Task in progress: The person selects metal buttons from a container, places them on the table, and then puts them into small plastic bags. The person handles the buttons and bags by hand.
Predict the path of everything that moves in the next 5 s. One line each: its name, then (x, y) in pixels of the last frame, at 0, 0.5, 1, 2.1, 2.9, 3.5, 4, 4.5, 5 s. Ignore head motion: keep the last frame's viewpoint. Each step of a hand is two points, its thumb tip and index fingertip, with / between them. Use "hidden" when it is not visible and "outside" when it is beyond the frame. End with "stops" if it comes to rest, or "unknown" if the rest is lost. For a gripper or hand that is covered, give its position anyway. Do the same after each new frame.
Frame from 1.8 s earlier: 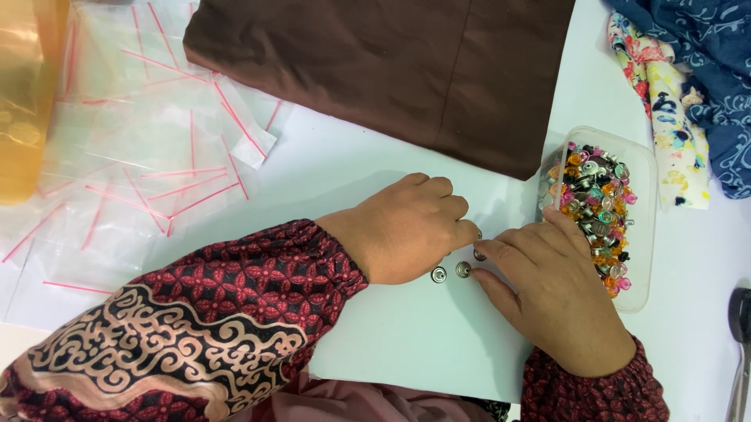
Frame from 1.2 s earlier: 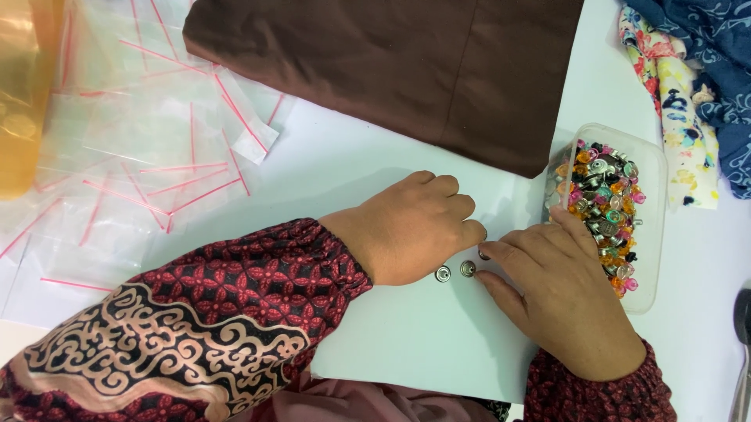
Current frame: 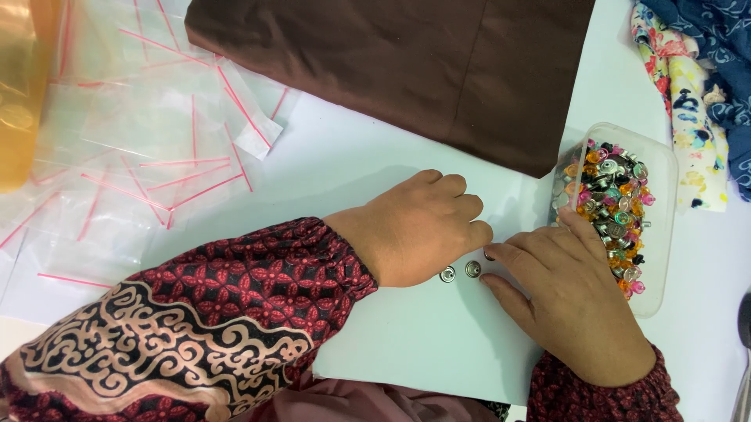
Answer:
round silver metal button: hidden hidden hidden hidden (572, 268) (527, 266) (487, 263) stops
left hand: (438, 230)/(466, 241) (437, 232)/(473, 240) (455, 238)/(468, 237) (417, 233)/(430, 253) (514, 306)/(552, 279) (506, 254)/(529, 248) (486, 240)/(509, 242) (478, 252)/(484, 258) (486, 256)/(506, 262)
right hand: (488, 275)/(491, 254) (492, 272)/(494, 250) (504, 262)/(497, 249) (485, 270)/(479, 247) (583, 271)/(592, 263) (569, 254)/(582, 259) (477, 282)/(486, 295) (550, 259)/(560, 260) (569, 241)/(577, 231)

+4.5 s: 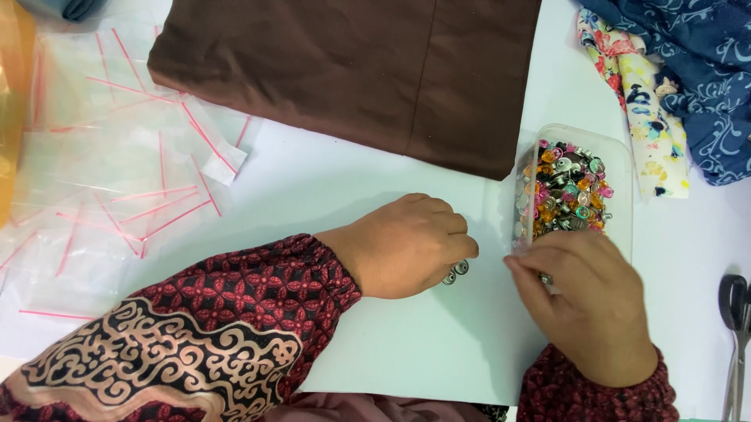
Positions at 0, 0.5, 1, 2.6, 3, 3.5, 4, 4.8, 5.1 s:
round silver metal button: hidden hidden hidden hidden hidden hidden hidden (563, 230) (542, 247)
left hand: (448, 256)/(455, 262) (454, 260)/(475, 263) (470, 370)/(532, 393) unknown
right hand: (512, 257)/(521, 258) (531, 238)/(536, 229) (519, 246)/(529, 230) (515, 259)/(528, 228) (519, 252)/(527, 234) (620, 213)/(620, 202) (567, 234)/(574, 223) (574, 233)/(573, 233) (552, 250)/(550, 249)

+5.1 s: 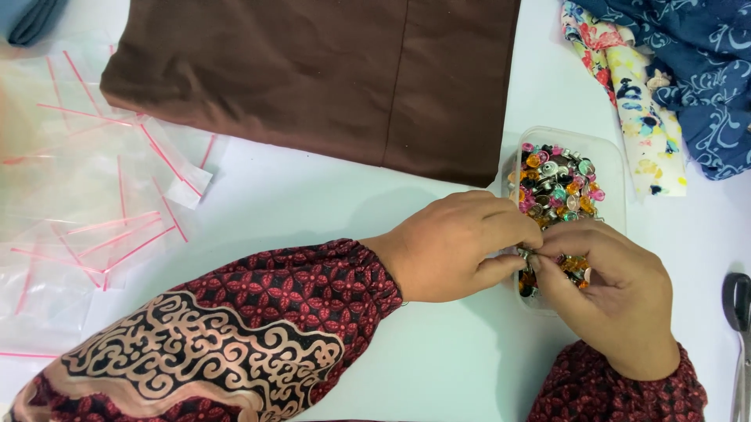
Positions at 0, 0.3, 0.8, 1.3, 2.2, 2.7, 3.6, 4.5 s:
round silver metal button: (530, 254) (530, 258) (524, 249) (510, 263) (459, 271) (457, 271) (455, 271) (452, 260)
round silver metal button: (521, 250) (521, 252) (514, 244) (491, 246) (436, 242) (436, 244) hidden hidden
left hand: (521, 257)/(535, 248) (521, 259)/(530, 253) (513, 254)/(528, 246) (481, 251)/(500, 246) (422, 238)/(429, 245) (426, 240)/(425, 246) (433, 245)/(432, 247) (426, 245)/(438, 250)
right hand: (541, 257)/(539, 256) (538, 261)/(539, 257) (539, 252)/(537, 252) (509, 272)/(513, 275) (461, 283)/(461, 279) (459, 281)/(457, 279) (471, 274)/(463, 265) (450, 281)/(461, 271)

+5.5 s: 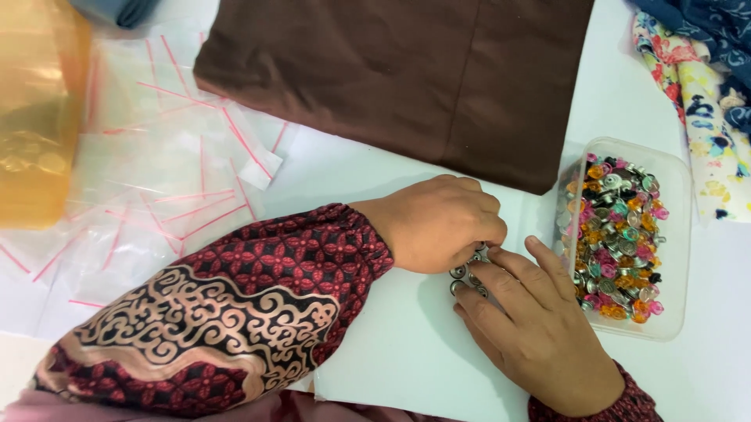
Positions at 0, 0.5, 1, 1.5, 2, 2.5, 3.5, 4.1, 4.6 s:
small clear zip bag: hidden hidden hidden hidden hidden (180, 142) (447, 241) (500, 227) (496, 206)
left hand: (471, 237)/(480, 250) (479, 234)/(484, 249) (446, 287)/(471, 276) (259, 362)/(276, 333) (211, 307)/(206, 271) (225, 303)/(213, 257) (459, 273)/(455, 220) (494, 225)/(486, 220) (482, 211)/(467, 215)
right hand: (461, 300)/(464, 294) (461, 294)/(462, 285) (442, 315)/(449, 322) (329, 318)/(326, 314) (209, 164)/(204, 123) (203, 160)/(204, 148) (454, 265)/(449, 247) (510, 253)/(559, 224) (527, 239)/(522, 235)

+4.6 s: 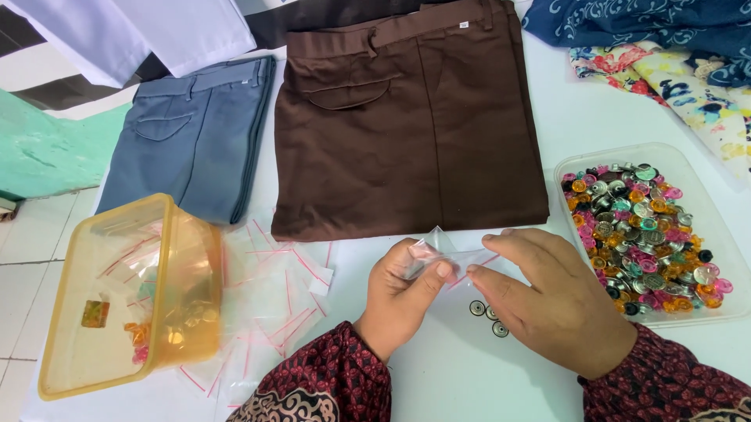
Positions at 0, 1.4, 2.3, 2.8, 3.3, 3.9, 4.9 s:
left hand: (445, 264)/(437, 271) (459, 290)/(462, 274) (460, 291)/(471, 285) (451, 286)/(466, 284) (453, 292)/(472, 293) (456, 292)/(473, 297) (457, 293)/(473, 303)
right hand: (486, 274)/(476, 274) (474, 298)/(475, 303) (481, 288)/(485, 294) (477, 291)/(484, 297) (481, 295)/(487, 302) stops

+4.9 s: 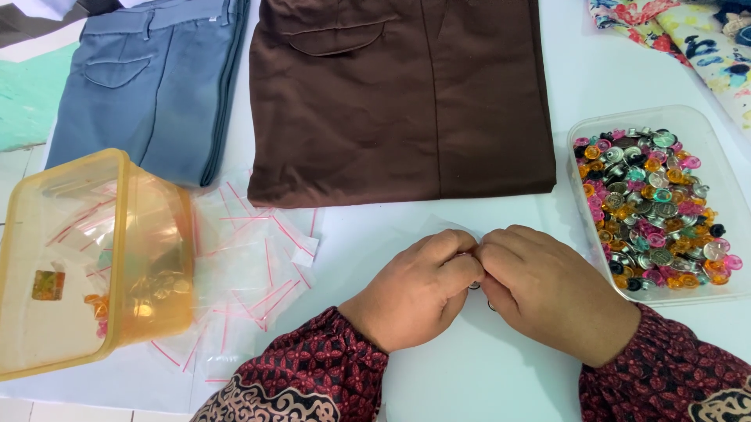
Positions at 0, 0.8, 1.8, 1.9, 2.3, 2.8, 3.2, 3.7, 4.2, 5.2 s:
small clear zip bag: (453, 227) (451, 228) (455, 229) (452, 228) (450, 221) (458, 217) (473, 248) stops
left hand: (457, 268)/(475, 279) (460, 270)/(471, 282) (451, 263)/(475, 270) (452, 262)/(475, 269) (446, 258)/(468, 256) (448, 262)/(471, 256) (449, 261)/(468, 258) (448, 264)/(459, 272) (458, 275)/(455, 281) (464, 284)/(457, 286)
right hand: (481, 271)/(492, 281) (480, 274)/(491, 282) (490, 258)/(483, 259) (488, 260)/(482, 260) (478, 265)/(483, 260) (485, 278)/(493, 264) (500, 274)/(490, 266) (500, 280)/(493, 279) (491, 282)/(499, 288) (496, 285)/(505, 294)

